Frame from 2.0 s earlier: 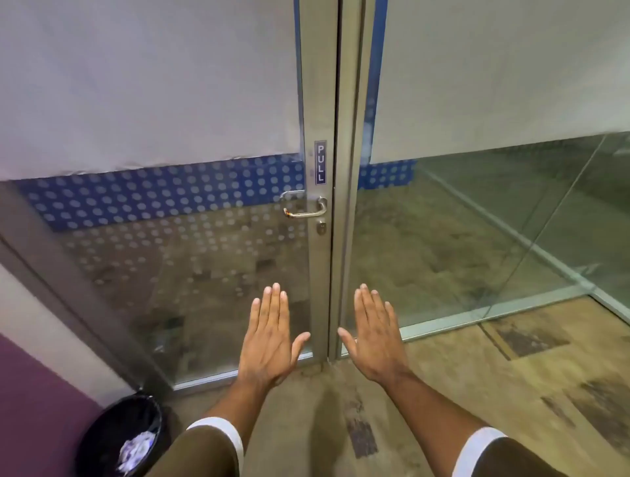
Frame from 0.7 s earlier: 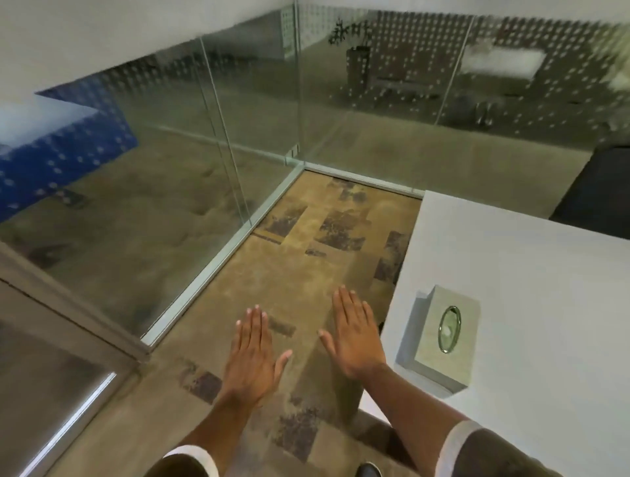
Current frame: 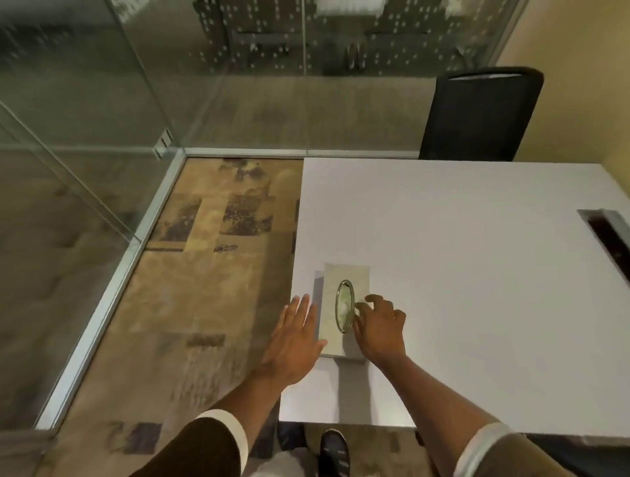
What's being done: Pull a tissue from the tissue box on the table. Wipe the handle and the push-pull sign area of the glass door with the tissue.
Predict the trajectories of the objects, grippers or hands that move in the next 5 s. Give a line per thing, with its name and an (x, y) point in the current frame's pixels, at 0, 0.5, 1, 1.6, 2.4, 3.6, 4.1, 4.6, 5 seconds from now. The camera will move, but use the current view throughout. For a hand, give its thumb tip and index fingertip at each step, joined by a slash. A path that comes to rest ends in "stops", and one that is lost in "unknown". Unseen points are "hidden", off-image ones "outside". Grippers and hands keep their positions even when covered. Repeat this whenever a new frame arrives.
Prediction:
white paper tissue: (345, 309) (347, 308) (345, 307) (351, 305) (353, 304) (292, 330) (152, 394) outside outside
left hand: (325, 338)/(312, 300) (332, 334)/(330, 300) (332, 334)/(329, 300) (333, 334)/(329, 299) (333, 338)/(329, 299) (289, 332)/(292, 330) (126, 408)/(138, 399) outside outside
right hand: (357, 319)/(360, 311) (351, 310)/(348, 310) (351, 308)/(346, 312) (362, 302)/(361, 302) (369, 303)/(368, 308) (302, 310)/(305, 324) (137, 378)/(140, 374) outside outside

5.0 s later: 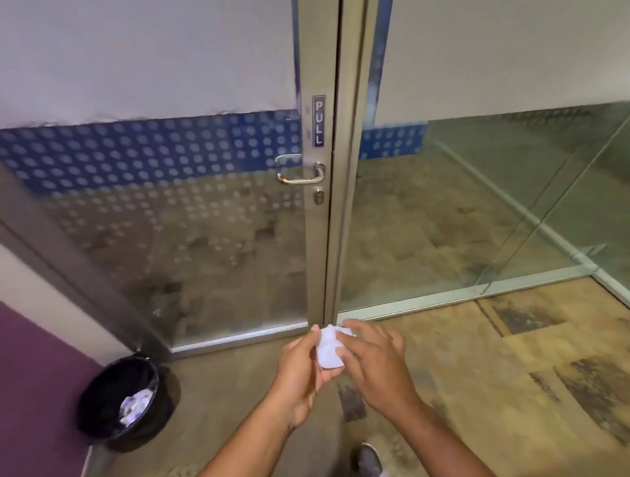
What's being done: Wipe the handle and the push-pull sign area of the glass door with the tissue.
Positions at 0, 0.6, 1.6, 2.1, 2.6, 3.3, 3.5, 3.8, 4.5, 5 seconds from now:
white paper tissue: (332, 347) (319, 226) (302, 99) (303, 105) (304, 112) (306, 143) (306, 123) (306, 129) (304, 103) (303, 123)
left hand: (319, 331)/(338, 336) (310, 215)/(326, 222) (267, 118)/(251, 78) (265, 122)/(251, 80) (268, 121)/(251, 80) (270, 97)/(250, 63) stops
right hand: (339, 349)/(333, 335) (327, 227)/(323, 226) (307, 100)/(306, 94) (314, 100)/(312, 105) (310, 106)/(311, 108) (313, 138)/(314, 140) (312, 121)/(314, 123) (314, 125)/(315, 126) (312, 101)/(312, 104) (313, 122)/(310, 116)

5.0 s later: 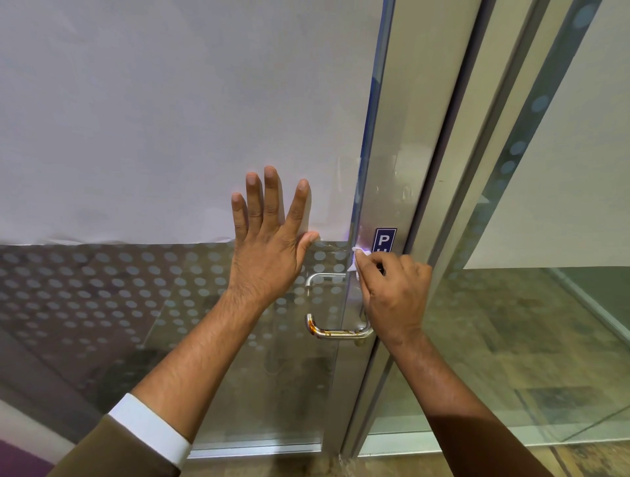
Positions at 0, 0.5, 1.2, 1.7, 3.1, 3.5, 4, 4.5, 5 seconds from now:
white paper tissue: (355, 259) (356, 258) (357, 236) (360, 224) (360, 239) (355, 278) (385, 301) (377, 318) (365, 332)
left hand: (313, 227)/(291, 180) (314, 228)/(291, 179) (314, 227)/(292, 179) (313, 227)/(292, 180) (313, 227)/(291, 180) (313, 226)/(290, 179) (313, 228)/(291, 180) (297, 291)/(288, 249) (277, 310)/(273, 263)
right hand: (372, 259)/(367, 252) (374, 248)/(373, 252) (372, 225)/(373, 230) (376, 215)/(376, 221) (375, 230)/(374, 235) (367, 276)/(367, 281) (393, 293)/(389, 288) (384, 319)/(370, 314) (370, 328)/(363, 329)

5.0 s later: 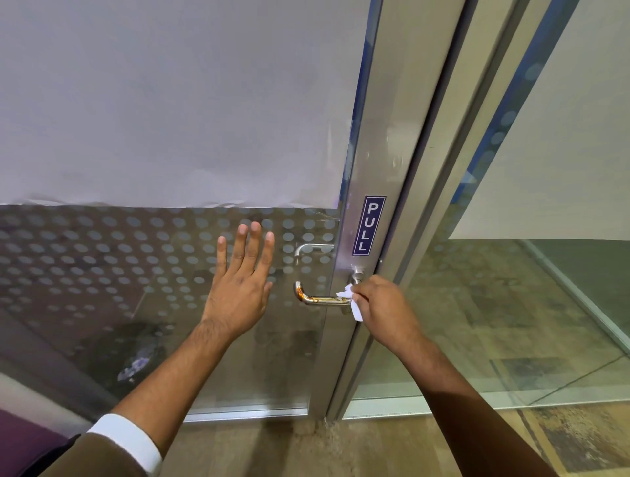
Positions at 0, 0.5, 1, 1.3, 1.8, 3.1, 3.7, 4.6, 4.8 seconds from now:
white paper tissue: (351, 299) (356, 296) (356, 297) (342, 305) (333, 305) (322, 303) (309, 303) (295, 294) (296, 295)
left hand: (266, 278)/(262, 230) (263, 279)/(261, 231) (262, 279)/(261, 231) (262, 280)/(261, 231) (264, 282)/(262, 230) (272, 283)/(262, 231) (282, 236)/(252, 187) stops
right hand: (356, 294)/(350, 296) (366, 297)/(349, 293) (361, 301)/(354, 291) (345, 304)/(341, 295) (334, 308)/(334, 300) (321, 306)/(322, 301) (313, 310)/(316, 305) (299, 306)/(304, 302) (301, 303)/(302, 300)

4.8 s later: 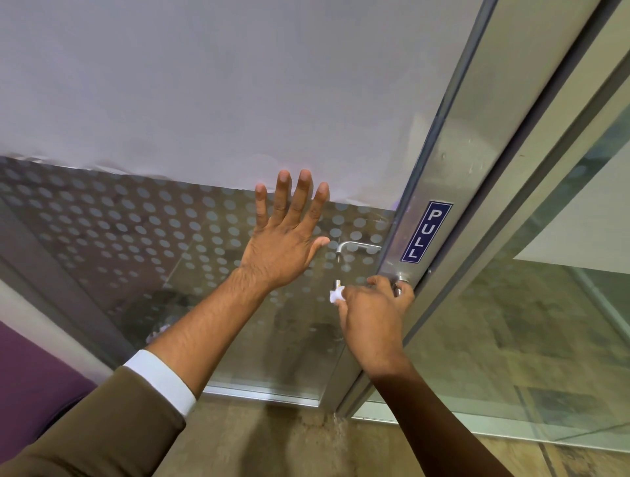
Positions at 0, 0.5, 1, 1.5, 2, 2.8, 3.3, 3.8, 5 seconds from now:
white paper tissue: (337, 294) (332, 285) (348, 283) (340, 295) (339, 296) (336, 292) (332, 287) (336, 293) (331, 283)
right hand: (341, 303)/(342, 300) (337, 299)/(338, 298) (353, 275)/(359, 279) (342, 293)/(348, 292) (330, 295)/(344, 297) (337, 299)/(347, 308) (341, 293)/(345, 301) (347, 308)/(343, 306) (337, 274)/(341, 285)

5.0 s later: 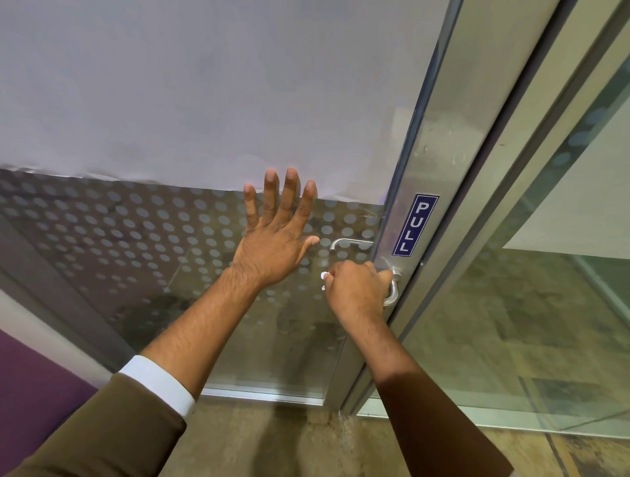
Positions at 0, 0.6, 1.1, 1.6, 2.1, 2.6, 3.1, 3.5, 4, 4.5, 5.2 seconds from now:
white paper tissue: (325, 279) (327, 282) (361, 300) (397, 298) (387, 295) (388, 295) (379, 297) (366, 303) (343, 294) (327, 275) (386, 300)
left hand: (321, 235)/(300, 178) (320, 237)/(302, 179) (320, 234)/(301, 178) (326, 234)/(303, 179) (329, 245)/(311, 190) (325, 244)/(308, 190) (318, 241)/(304, 190) (315, 244)/(305, 192) (313, 252)/(306, 191) stops
right hand: (331, 271)/(335, 281) (330, 284)/(330, 288) (363, 303)/(362, 291) (396, 310)/(391, 297) (386, 291)/(385, 286) (398, 300)/(386, 288) (393, 303)/(382, 299) (385, 307)/(371, 305) (346, 293)/(350, 295) (332, 276)/(336, 278) (392, 308)/(389, 296)

